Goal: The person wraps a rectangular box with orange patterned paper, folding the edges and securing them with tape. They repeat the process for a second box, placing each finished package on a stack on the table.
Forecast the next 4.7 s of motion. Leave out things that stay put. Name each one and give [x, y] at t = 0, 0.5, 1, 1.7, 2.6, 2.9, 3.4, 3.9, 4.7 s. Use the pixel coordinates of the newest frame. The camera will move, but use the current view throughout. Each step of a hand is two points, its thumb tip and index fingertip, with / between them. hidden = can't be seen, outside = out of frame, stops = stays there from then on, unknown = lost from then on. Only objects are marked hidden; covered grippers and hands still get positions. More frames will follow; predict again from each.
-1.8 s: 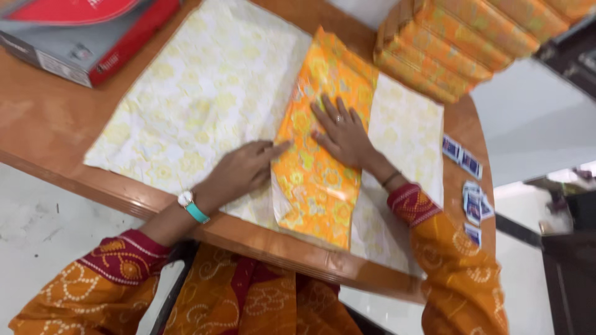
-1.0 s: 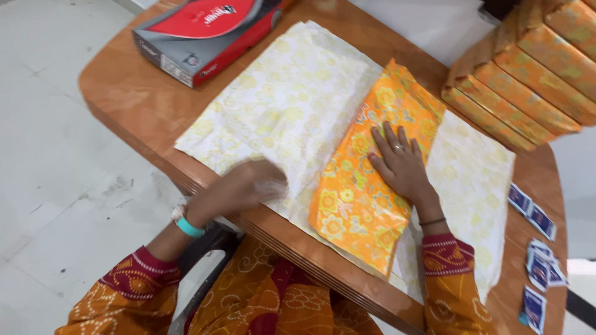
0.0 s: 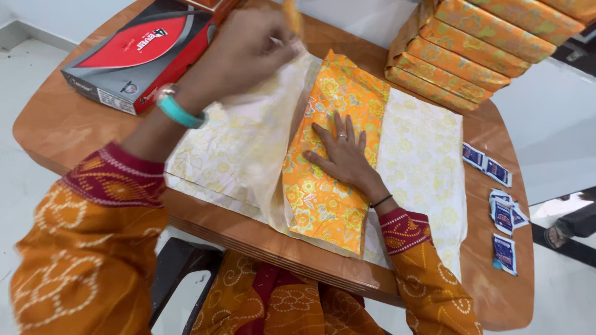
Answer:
box wrapped in orange floral paper: [335, 154] [344, 141] [349, 141] [345, 153] [373, 137] [345, 155] [334, 149] [338, 146] [322, 144]
left hand: [298, 51]/[283, 47] [412, 135]/[400, 125] [403, 164]/[404, 160] [402, 193]/[392, 190] [335, 98]/[350, 78] [332, 119]/[359, 107] [299, 168]/[311, 153] [300, 166]/[316, 151] [408, 231]/[421, 219]
right hand: [307, 155]/[316, 126] [317, 172]/[319, 141] [324, 235]/[321, 214] [389, 162]/[385, 164] [377, 194]/[380, 192] [313, 206]/[316, 196] [390, 203]/[382, 179] [389, 198]/[383, 185] [382, 200]/[380, 183]

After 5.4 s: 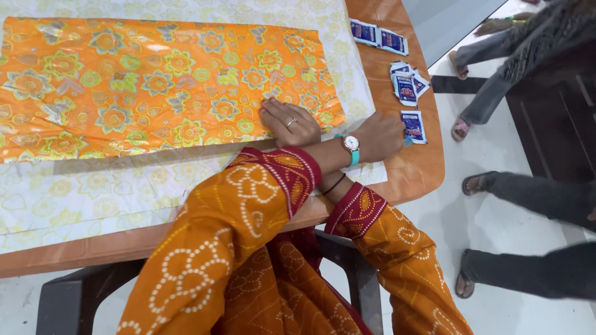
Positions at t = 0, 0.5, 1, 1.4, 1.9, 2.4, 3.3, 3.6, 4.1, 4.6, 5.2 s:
box wrapped in orange floral paper: [163, 86] [179, 79] [159, 69] [154, 72] [147, 71] [152, 73] [143, 64] [142, 65] [144, 64] [140, 66] [163, 69]
left hand: [396, 145]/[401, 144] [180, 153]/[157, 80] [118, 76]/[79, 3] [105, 75]/outside [99, 79]/outside [169, 94]/[153, 12] [88, 80]/outside [54, 62]/[27, 11] [76, 80]/[25, 33] [97, 79]/[31, 22] [359, 164]/[378, 150]
right hand: [271, 121]/[262, 111] [278, 118]/[261, 100] [282, 94]/[282, 65] [292, 101]/[291, 49] [289, 58]/[292, 40] [289, 32]/[288, 29] [274, 78]/[273, 52] [274, 76]/[274, 52] [276, 79]/[276, 56] [269, 75]/[273, 57] [269, 76]/[264, 57]

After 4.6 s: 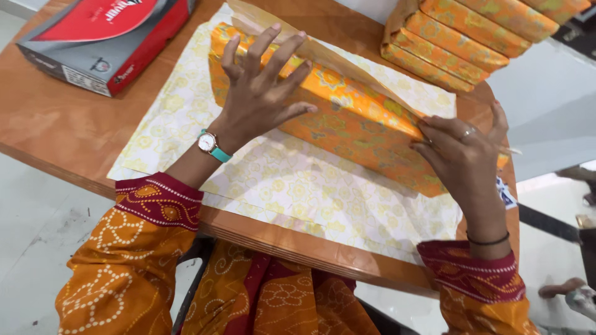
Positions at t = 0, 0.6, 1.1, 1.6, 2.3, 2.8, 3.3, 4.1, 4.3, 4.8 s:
box wrapped in orange floral paper: [337, 112] [349, 118] [333, 113] [322, 103] [319, 103] [320, 110] [331, 109] stops
left hand: [312, 111]/[301, 73] [443, 241]/[464, 236] [459, 253]/[471, 244] [405, 162]/[415, 132] [409, 163]/[407, 137] [298, 98]/[299, 74] [300, 78]/[297, 3] [281, 57]/[304, 40] [288, 77]/[304, 50] [292, 92]/[307, 61]
right hand: [413, 144]/[423, 133] [412, 144]/[415, 131] [412, 148]/[414, 132] [416, 145]/[423, 109] [414, 149]/[423, 107] [414, 150]/[426, 114] [419, 156]/[431, 116] [429, 139]/[435, 127] [430, 138]/[437, 131] [428, 135]/[437, 125]

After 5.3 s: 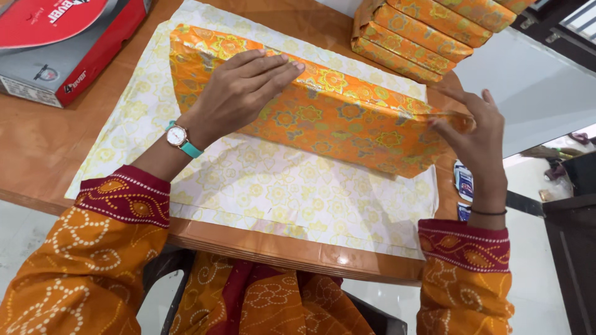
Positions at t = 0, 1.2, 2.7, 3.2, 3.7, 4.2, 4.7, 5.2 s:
box wrapped in orange floral paper: [312, 104] [309, 101] [306, 106] [310, 106] [320, 70] [441, 35] [433, 41] [411, 74]
left hand: [280, 84]/[299, 63] [281, 84]/[299, 59] [279, 88]/[293, 63] [272, 84]/[314, 27] [307, 113]/[331, 114] [323, 131]/[297, 50] [365, 77]/outside [375, 73]/outside
right hand: [428, 121]/[442, 97] [408, 132]/[414, 102] [392, 124]/[406, 108] [393, 125]/[406, 109] [452, 126]/[429, 109] [495, 65]/[537, 25] [474, 95]/[552, 43] [480, 103]/[546, 58]

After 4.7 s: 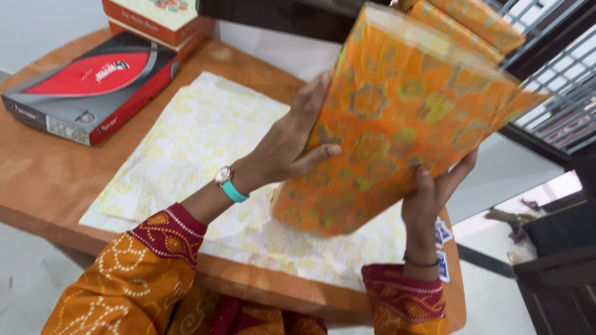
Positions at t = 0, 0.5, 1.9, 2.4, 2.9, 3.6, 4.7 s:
box wrapped in orange floral paper: [386, 130] [374, 151] [365, 156] [358, 165] [357, 156] [351, 173] [368, 167]
left hand: [342, 152]/[324, 76] [349, 149]/[341, 81] [466, 62]/[450, 55] [420, 107]/[431, 105] [400, 7]/[384, 14] [350, 157]/[349, 132] [476, 133]/[448, 92]
right hand: [421, 167]/[466, 135] [425, 173]/[461, 145] [417, 170]/[429, 153] [406, 169]/[427, 148] [395, 160]/[412, 145] [414, 173]/[414, 161] [415, 175]/[427, 152]

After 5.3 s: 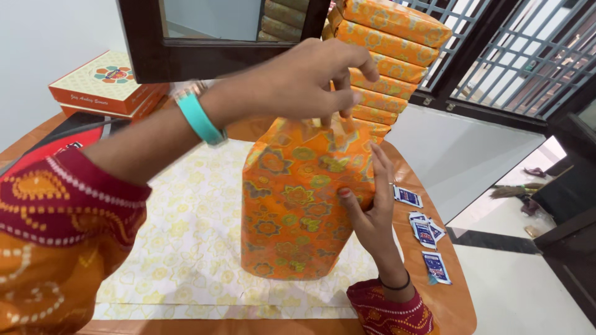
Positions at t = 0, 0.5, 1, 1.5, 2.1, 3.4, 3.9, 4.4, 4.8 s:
box wrapped in orange floral paper: [303, 194] [303, 196] [301, 195] [302, 194] [306, 200] [299, 192] [297, 199] [293, 203] [293, 203]
left hand: [337, 102]/[354, 84] [329, 136]/[360, 125] [334, 184]/[339, 146] [306, 250]/[283, 214] [348, 170]/[381, 167] [359, 108]/[375, 97] [293, 186]/[284, 133] [293, 163]/[287, 170] [299, 159]/[288, 154]
right hand: [340, 187]/[362, 149] [342, 192]/[372, 152] [345, 195]/[399, 161] [347, 205]/[405, 175] [361, 209]/[389, 174] [355, 180]/[356, 157] [360, 185]/[357, 163] [363, 175]/[349, 176] [359, 168]/[346, 173]

